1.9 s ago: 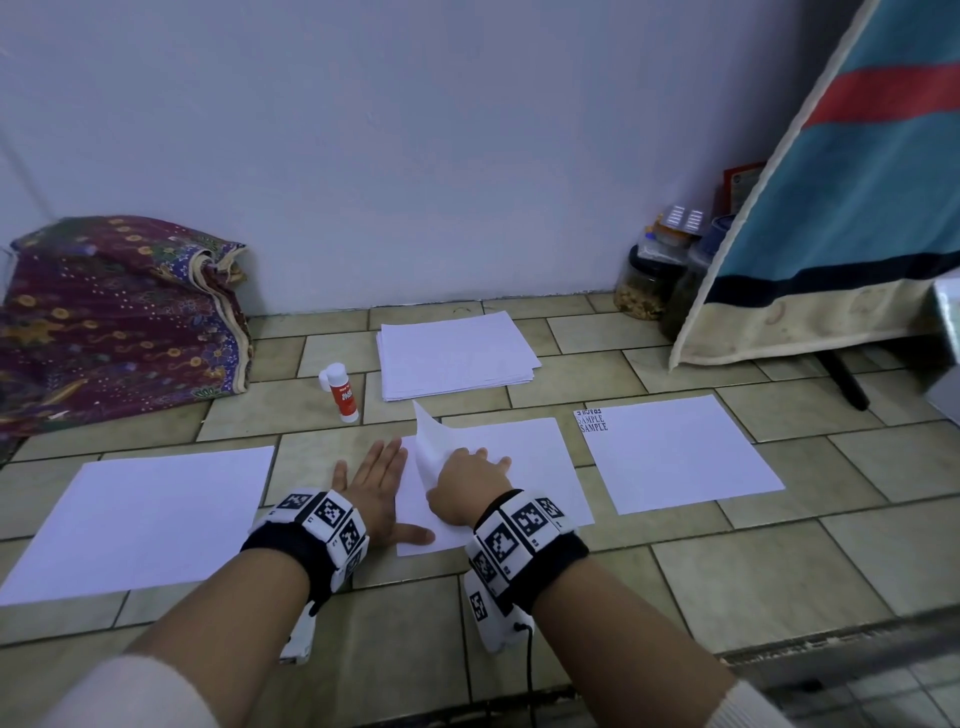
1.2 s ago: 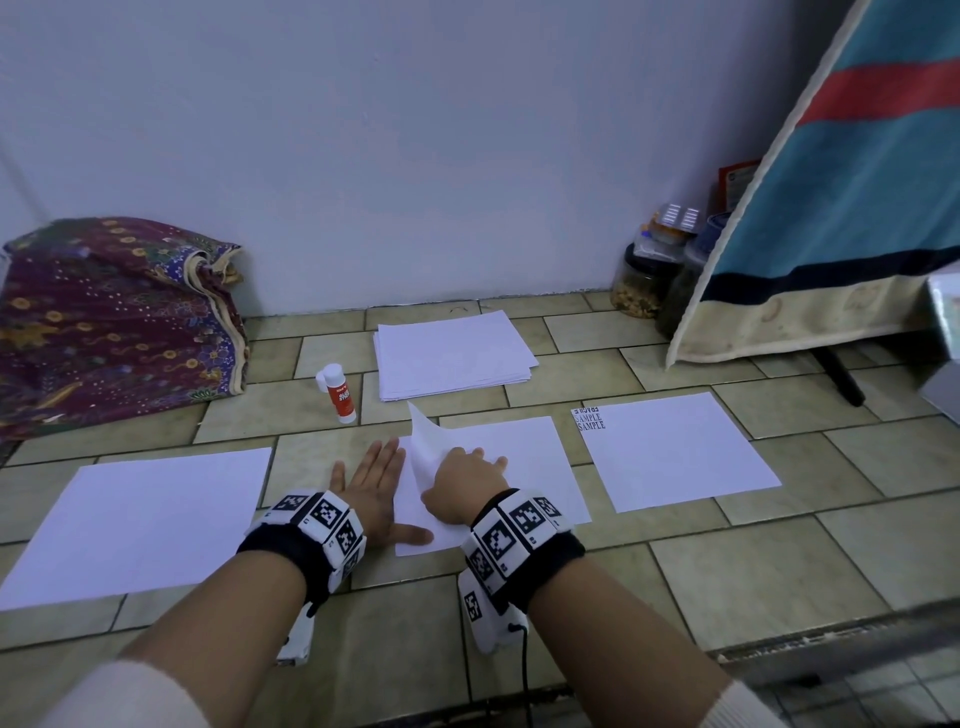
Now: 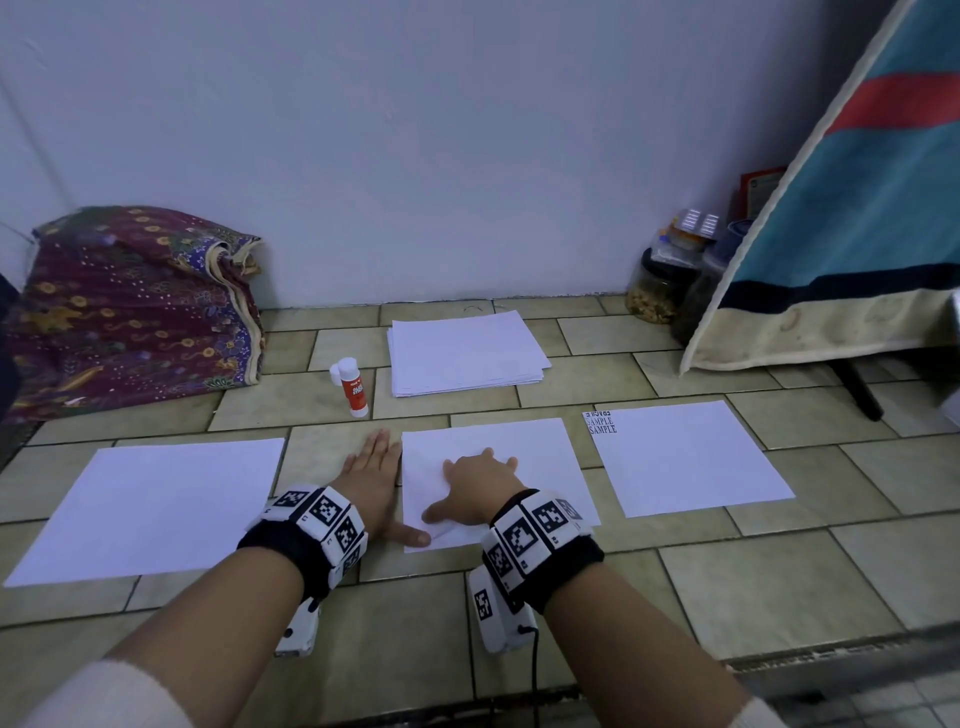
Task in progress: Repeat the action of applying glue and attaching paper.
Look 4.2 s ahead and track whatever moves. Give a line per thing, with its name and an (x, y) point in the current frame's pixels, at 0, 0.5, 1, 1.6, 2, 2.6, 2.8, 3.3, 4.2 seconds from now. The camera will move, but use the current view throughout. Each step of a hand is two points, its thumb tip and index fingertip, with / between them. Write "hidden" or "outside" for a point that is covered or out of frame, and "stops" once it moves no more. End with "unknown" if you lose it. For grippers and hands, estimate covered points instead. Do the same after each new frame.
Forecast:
white paper sheet: (498, 482) (498, 483) (498, 483) (492, 481) (492, 482) (467, 524) (467, 524) (474, 521) (474, 492)
left hand: (427, 539)/(395, 434) (430, 492)/(397, 427) (417, 549)/(410, 437) (420, 546)/(409, 436) (420, 532)/(411, 437) (433, 542)/(424, 458) (433, 552)/(410, 438) (437, 501)/(409, 447) (416, 519)/(402, 437)
right hand: (425, 511)/(454, 473) (449, 517)/(457, 473) (435, 542)/(457, 460) (446, 517)/(463, 435) (517, 488)/(538, 434) (449, 521)/(459, 450) (448, 525)/(433, 446) (477, 479)/(490, 438) (493, 485)/(500, 435)

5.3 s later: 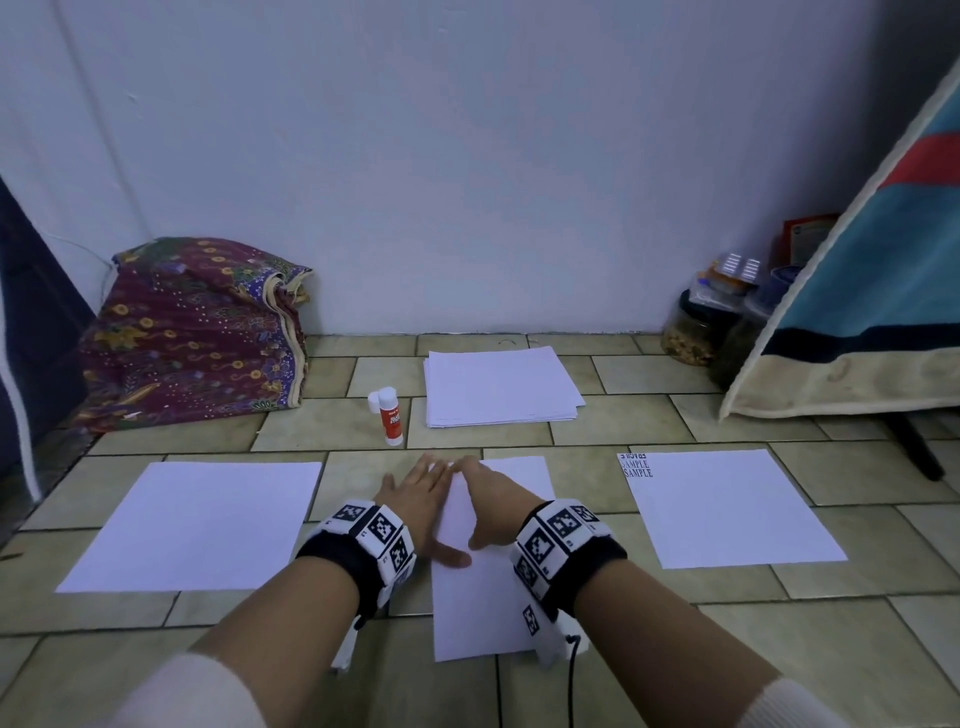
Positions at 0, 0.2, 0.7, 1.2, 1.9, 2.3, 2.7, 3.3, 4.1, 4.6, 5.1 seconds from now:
white paper sheet: (495, 549) (497, 548) (506, 553) (496, 524) (502, 520) (508, 476) (539, 397) (495, 374) (492, 379) (499, 383) (499, 383)
left hand: (467, 560)/(452, 457) (465, 559)/(446, 463) (453, 526)/(441, 497) (446, 580)/(422, 481) unknown
right hand: (467, 546)/(460, 466) (473, 528)/(476, 464) (510, 519)/(506, 489) (526, 548)/(524, 456) (550, 508)/(563, 434) (573, 454)/(565, 442) (595, 366)/(569, 352) (550, 387)/(543, 357) (531, 394)/(544, 369) (559, 589)/(583, 465) (564, 597)/(584, 466)

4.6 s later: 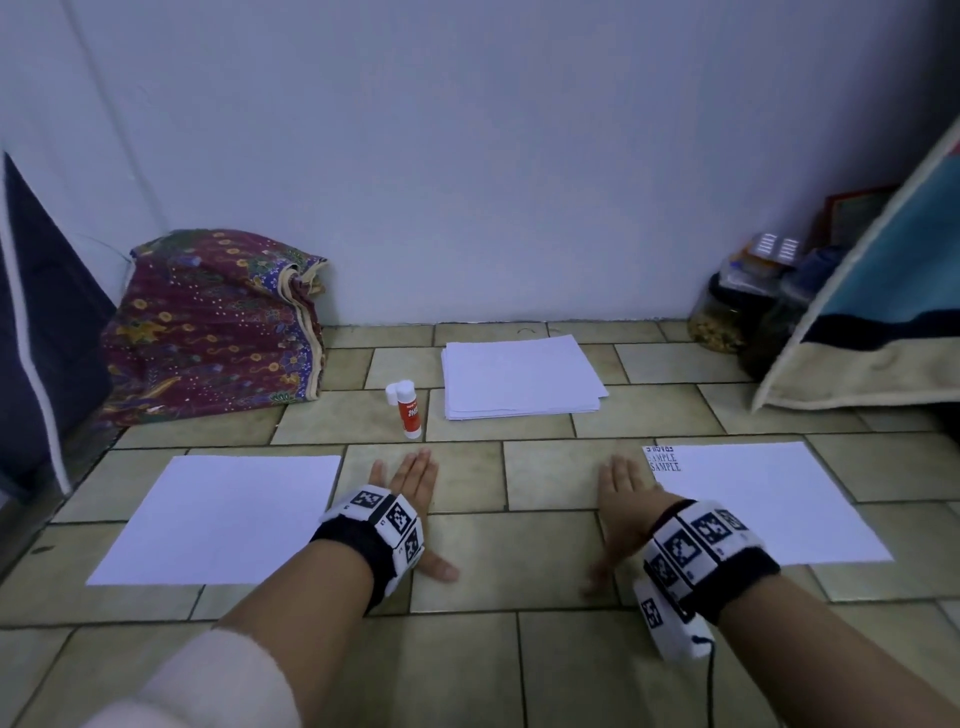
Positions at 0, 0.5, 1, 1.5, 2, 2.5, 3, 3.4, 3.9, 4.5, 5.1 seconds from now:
white paper sheet: (221, 516) (221, 516) (220, 519) (297, 449) (458, 521) (458, 514) (456, 513) (462, 538) (461, 537) (465, 537) (474, 549)
red and white glue stick: (408, 411) (408, 411) (408, 411) (408, 411) (408, 411) (408, 411) (446, 391) (547, 412) (505, 429) (534, 470) (592, 467)
right hand: (584, 586)/(607, 458) (589, 595)/(609, 459) (589, 594)/(609, 459) (590, 593)/(608, 460) (583, 560)/(608, 476) (433, 417)/(445, 405) (445, 378)/(452, 384) (538, 422)/(542, 400) (503, 437)/(499, 418) (533, 484)/(524, 463) (587, 461)/(590, 459)

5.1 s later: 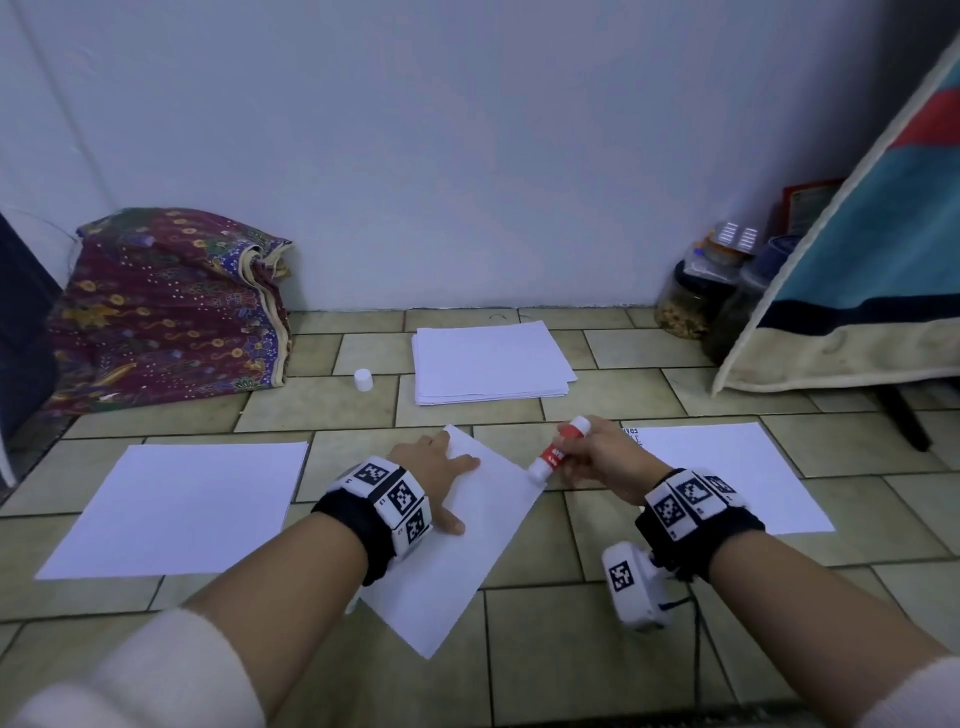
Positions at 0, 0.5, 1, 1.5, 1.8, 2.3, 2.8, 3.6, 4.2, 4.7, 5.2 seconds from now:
white paper sheet: (442, 531) (469, 526) (474, 520) (475, 520) (473, 520) (478, 521) (458, 517) (445, 527) (442, 528) (472, 535) (485, 528)
red and white glue stick: (558, 449) (522, 406) (472, 397) (484, 432) (522, 468) (592, 492) (563, 425) (487, 424) (547, 477) (534, 416) (470, 409)
left hand: (463, 529)/(476, 453) (472, 501)/(442, 443) (483, 533)/(450, 448) (484, 529)/(448, 447) (483, 531)/(470, 440) (468, 527)/(467, 442) (469, 528)/(490, 468) (472, 512)/(460, 444) (467, 510)/(491, 442) (475, 504)/(474, 458) (471, 514)/(461, 447)
right hand: (554, 443)/(557, 441) (516, 404)/(530, 393) (467, 405)/(471, 383) (487, 446)/(477, 419) (521, 479)/(515, 459) (587, 503)/(588, 482) (558, 420)/(563, 420) (489, 429)/(483, 407) (546, 491)/(540, 463) (529, 415)/(543, 405) (475, 410)/(467, 400)

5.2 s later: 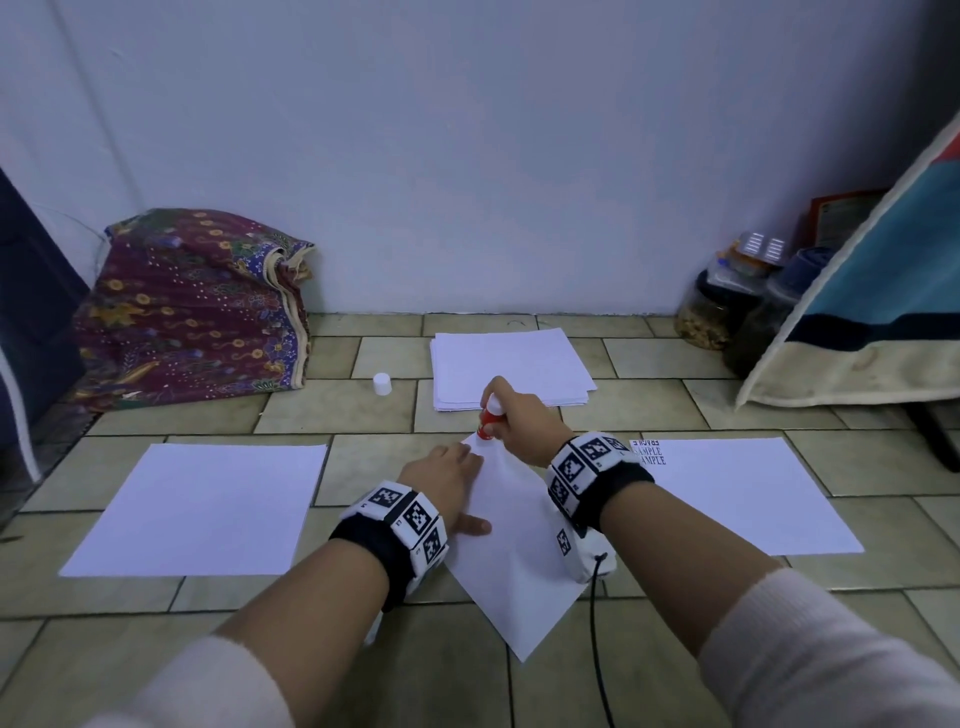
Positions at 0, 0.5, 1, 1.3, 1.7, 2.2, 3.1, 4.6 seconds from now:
white paper sheet: (502, 537) (506, 534) (510, 534) (502, 522) (503, 508) (496, 504) (496, 504) hidden
white paper sheet with printed corner: (744, 494) (744, 494) (744, 494) (744, 494) (744, 494) (744, 494) (736, 494) (509, 492)
red and white glue stick: (490, 417) (531, 463) (606, 517) (631, 424) (483, 395) (397, 398) stops
left hand: (490, 524)/(480, 455) (493, 523)/(479, 455) (449, 490)/(481, 450) (456, 512)/(449, 455) (456, 521)/(433, 453) (452, 516)/(429, 449) (453, 535)/(423, 452) (449, 532)/(425, 451)
right hand: (495, 418)/(487, 408) (530, 467)/(524, 453) (605, 525)/(595, 509) (628, 436)/(646, 426) (477, 399)/(481, 386) (403, 407)/(406, 384) (693, 553)/(707, 462) (466, 478)/(475, 460)

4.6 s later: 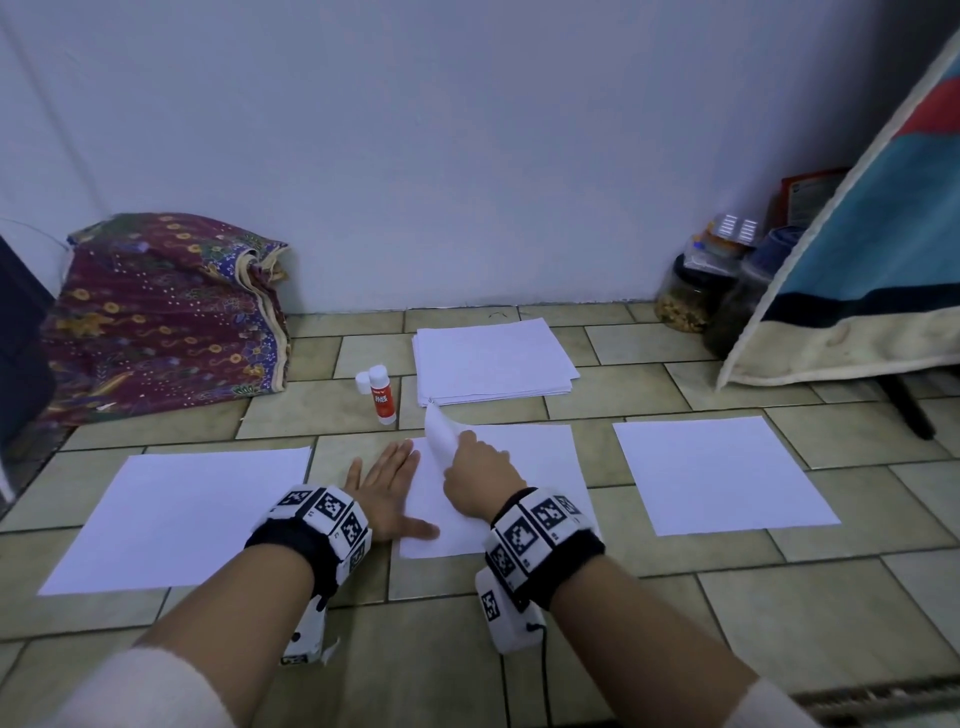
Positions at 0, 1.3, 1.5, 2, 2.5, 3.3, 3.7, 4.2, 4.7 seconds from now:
left hand: (438, 527)/(411, 448) (437, 528)/(411, 449) (437, 531)/(414, 447) (435, 530)/(403, 446) (439, 531)/(403, 447) (442, 553)/(394, 446) (439, 498)/(395, 445) (423, 507)/(394, 446) (415, 505)/(395, 447)
right hand: (453, 472)/(461, 454) (451, 489)/(465, 465) (438, 493)/(454, 448) (449, 498)/(444, 472) (449, 499)/(442, 471) (422, 502)/(439, 478) (453, 513)/(443, 470) (412, 549)/(444, 474) (426, 546)/(447, 471)

